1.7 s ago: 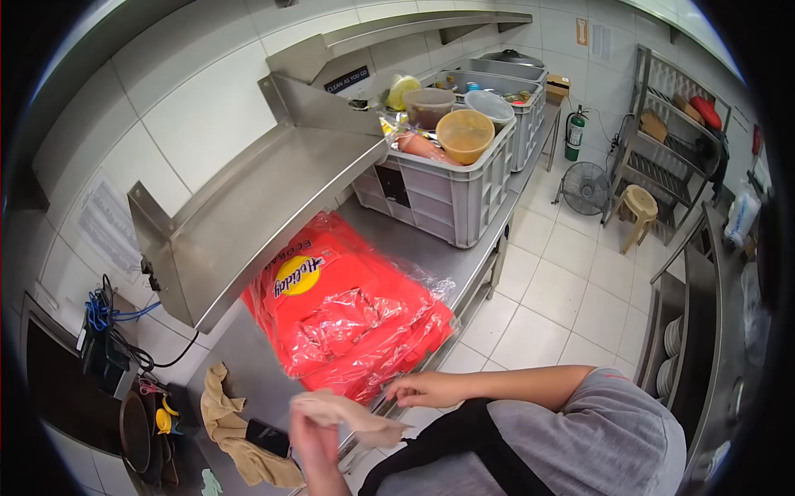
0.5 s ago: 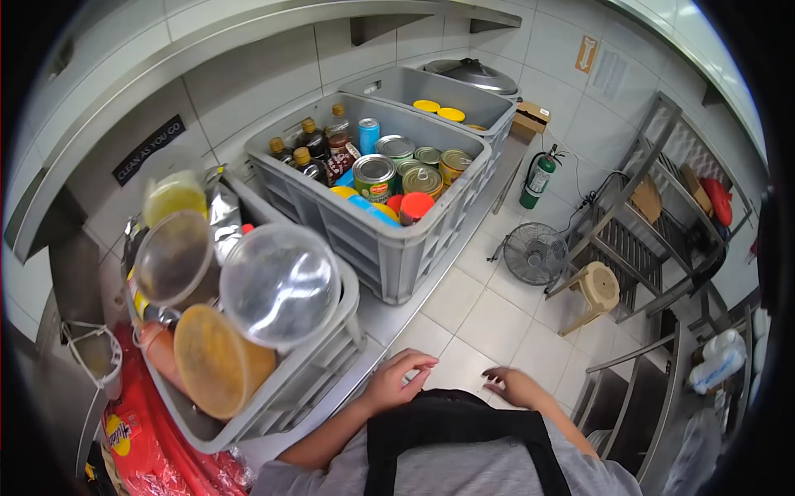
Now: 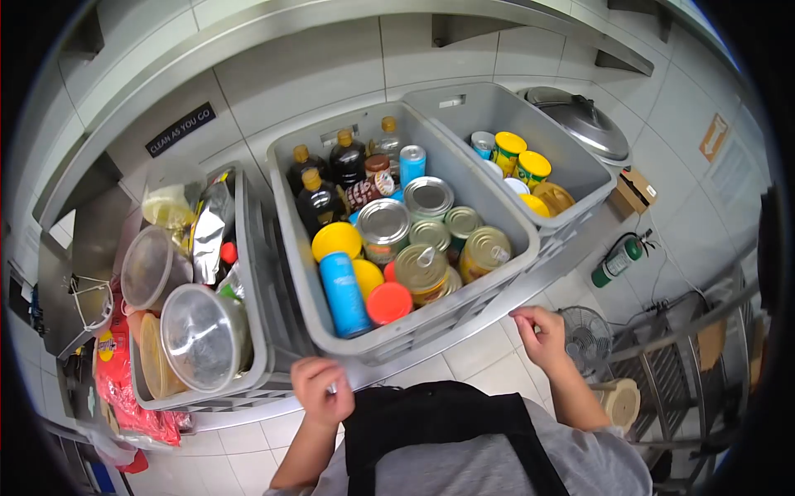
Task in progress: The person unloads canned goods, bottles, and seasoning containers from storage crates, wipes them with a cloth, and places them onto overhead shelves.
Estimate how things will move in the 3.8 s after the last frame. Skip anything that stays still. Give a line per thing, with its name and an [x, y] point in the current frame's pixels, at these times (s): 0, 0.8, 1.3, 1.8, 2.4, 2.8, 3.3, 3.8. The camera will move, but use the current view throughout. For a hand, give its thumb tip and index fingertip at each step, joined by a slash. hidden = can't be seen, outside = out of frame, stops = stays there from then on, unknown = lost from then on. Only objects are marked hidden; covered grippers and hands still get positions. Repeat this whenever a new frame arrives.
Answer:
yellow chicken powder canister: [532, 170] [532, 170] [525, 169] [537, 153] [569, 120] outside hidden hidden
left hand: [347, 376]/[344, 371] [415, 328]/[382, 303] [429, 342]/[398, 310] [430, 349]/[400, 314] [615, 185]/[534, 103] [571, 158]/outside unknown
right hand: [514, 321]/[513, 317] [548, 227]/[548, 217] [515, 187]/[523, 156] [535, 157]/[533, 120] [556, 39]/outside unknown

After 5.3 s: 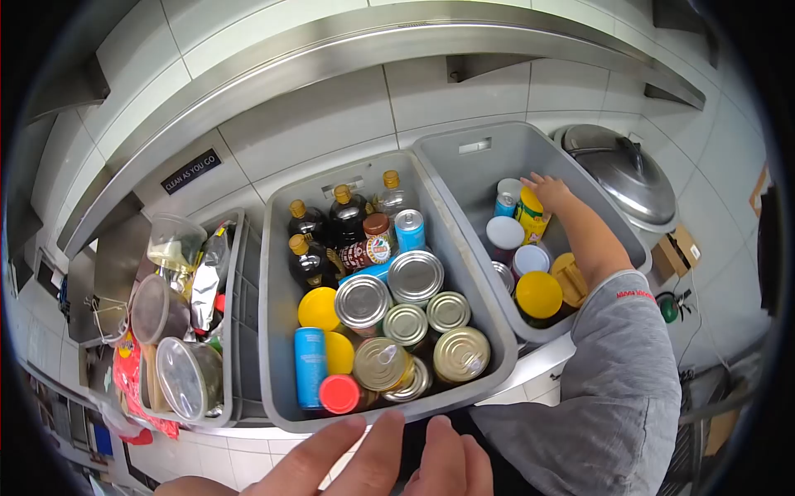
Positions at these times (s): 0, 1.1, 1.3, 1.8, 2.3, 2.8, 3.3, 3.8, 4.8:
yellow chicken powder canister: [533, 213] [273, 191] hidden hidden hidden hidden hidden hidden hidden
green pineapple chunks can: [363, 305] [363, 305] [363, 305] [363, 305] [363, 305] [363, 305] [363, 305] [363, 305] [330, 76]
left hand: [443, 441]/[461, 433] [110, 399]/[43, 198] unknown
right hand: [549, 220]/[523, 177] [248, 390]/[125, 423] unknown

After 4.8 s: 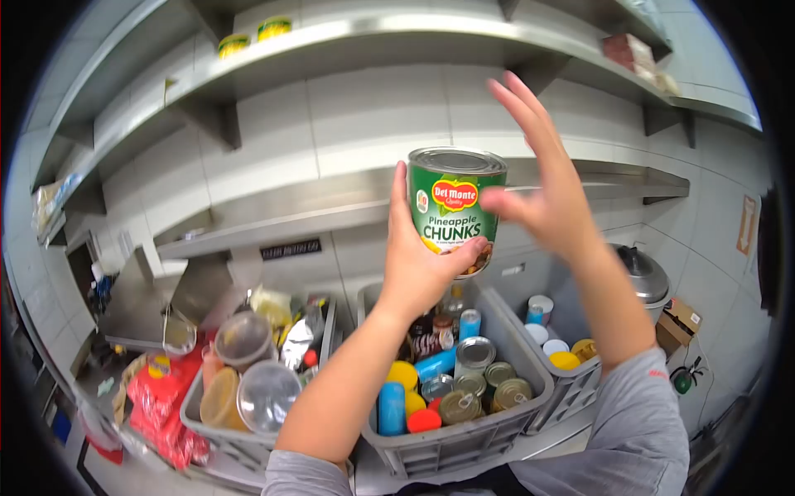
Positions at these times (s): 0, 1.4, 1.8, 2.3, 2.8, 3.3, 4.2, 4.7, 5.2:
green pineapple chunks can: [475, 356] [475, 356] [473, 354] [479, 272] [537, 211] [614, 207] hidden hidden hidden
blue sparkling water can: [436, 365] [436, 365] [436, 365] [436, 365] [436, 365] [436, 365] [436, 365] [436, 365] [430, 390]
left hand: [478, 241]/[401, 170] [423, 330]/[419, 291] [447, 380]/[439, 374] [500, 287]/[443, 254] [565, 258]/[521, 213] [605, 245]/[563, 197] [408, 389]/[394, 367] [413, 396]/[414, 374] [401, 401]/[387, 376]
right hand: [472, 211]/[490, 97] [527, 29]/[531, 13] [468, 368]/[452, 341] [478, 212]/[477, 214] [615, 262]/[568, 212] [645, 226]/[623, 166] [566, 55]/[582, 34] [513, 251]/[499, 230] [440, 397]/[429, 381]

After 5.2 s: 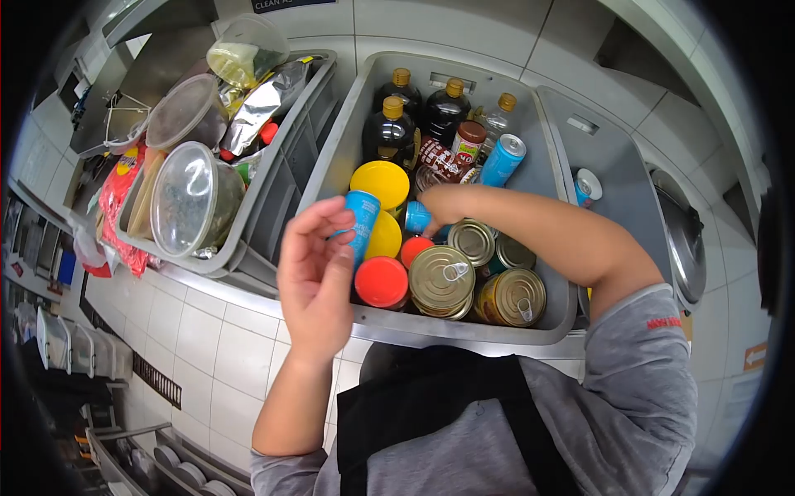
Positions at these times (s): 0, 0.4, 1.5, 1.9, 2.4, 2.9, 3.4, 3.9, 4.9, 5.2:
blue sparkling water can: [420, 218] [384, 158] [341, 249] [284, 272] [213, 306] [307, 300] [683, 385] [708, 367] [712, 323] [758, 303]
blue sparkling water can: [502, 161] [502, 161] outside [187, 14] [93, 162] [155, 165] [750, 308] [739, 332] [736, 271] hidden
blue sparkling water can: [358, 226] [358, 226] [358, 226] [358, 226] [358, 226] [455, 204] hidden hidden hidden hidden
left hand: [346, 252]/[333, 200] [413, 201]/[353, 129] [414, 229]/[356, 100] [319, 205]/[308, 128] [156, 306]/[193, 220] [223, 317]/[234, 153] [706, 370]/[692, 315] [719, 358]/[722, 328] [719, 306]/[714, 281] unknown
right hand: [428, 236]/[423, 206] [411, 116]/[384, 67] outside unknown

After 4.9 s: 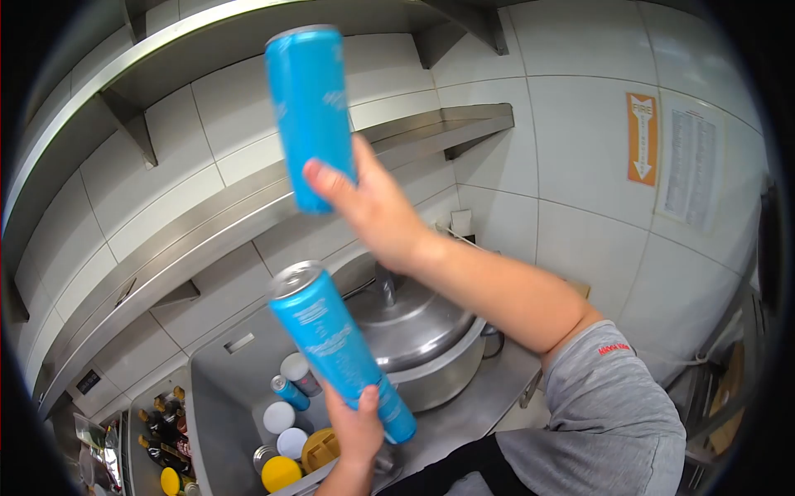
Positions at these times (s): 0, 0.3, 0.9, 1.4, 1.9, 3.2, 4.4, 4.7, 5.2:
blue sparkling water can: [385, 409] [421, 271] [402, 111] [445, 106] [445, 107] [440, 107] stops
blue sparkling water can: [325, 329] [330, 164] [359, 48] [419, 55] [420, 55] [423, 62] [431, 70] stops
blue sparkling water can: [312, 118] [434, 85] [471, 99] [470, 99] [465, 101] [487, 97] [479, 99] [441, 104] [424, 109]
left hand: [369, 384]/[349, 360] [368, 237]/[359, 242] [401, 63]/[379, 76] [445, 73]/[426, 78] [443, 72]/[423, 80] [446, 104]/[430, 106] [438, 112]/[409, 109] [410, 154]/[381, 152] [411, 156]/[378, 147]
right hand: [308, 175]/[318, 145] [427, 108]/[435, 91] [467, 108]/[476, 96] [469, 109]/[472, 97] [448, 79]/[461, 59] [478, 100]/[488, 83] [477, 111]/[481, 100] [442, 112]/[442, 106] [430, 116]/[440, 116]

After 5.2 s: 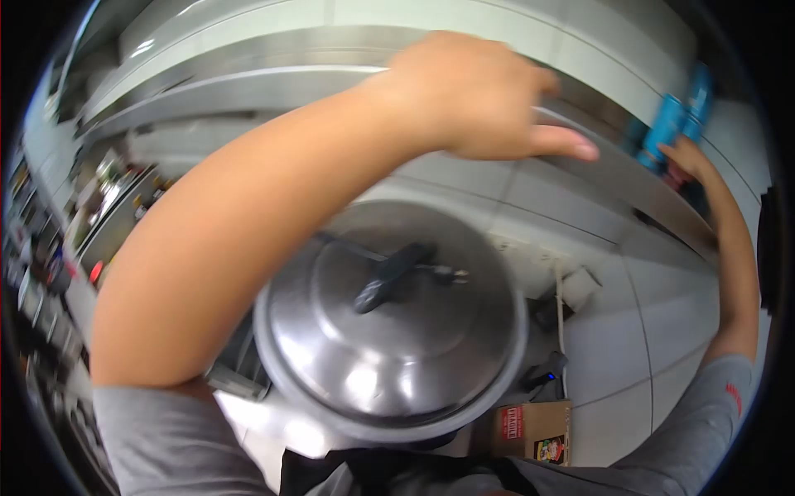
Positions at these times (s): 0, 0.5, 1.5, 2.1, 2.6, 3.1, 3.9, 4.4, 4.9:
blue sparkling water can: hidden [168, 295] [251, 253] [91, 349] [706, 76] [681, 69] [678, 56] hidden hidden
left hand: [573, 158]/[534, 91] [177, 212]/[185, 197] [150, 286]/[160, 280] [104, 263]/[86, 236] [309, 122]/[298, 64] [296, 114]/[290, 66] [308, 124]/[300, 71] [214, 328]/[208, 295] [99, 389]/[97, 380]
right hand: [662, 145]/[672, 159] [685, 201]/[687, 191] [257, 266]/[259, 240] [86, 339]/[124, 255] [697, 63]/[719, 73] [672, 51]/[700, 63] [666, 42]/[681, 68] [558, 141]/[590, 116] [137, 190]/[145, 138]

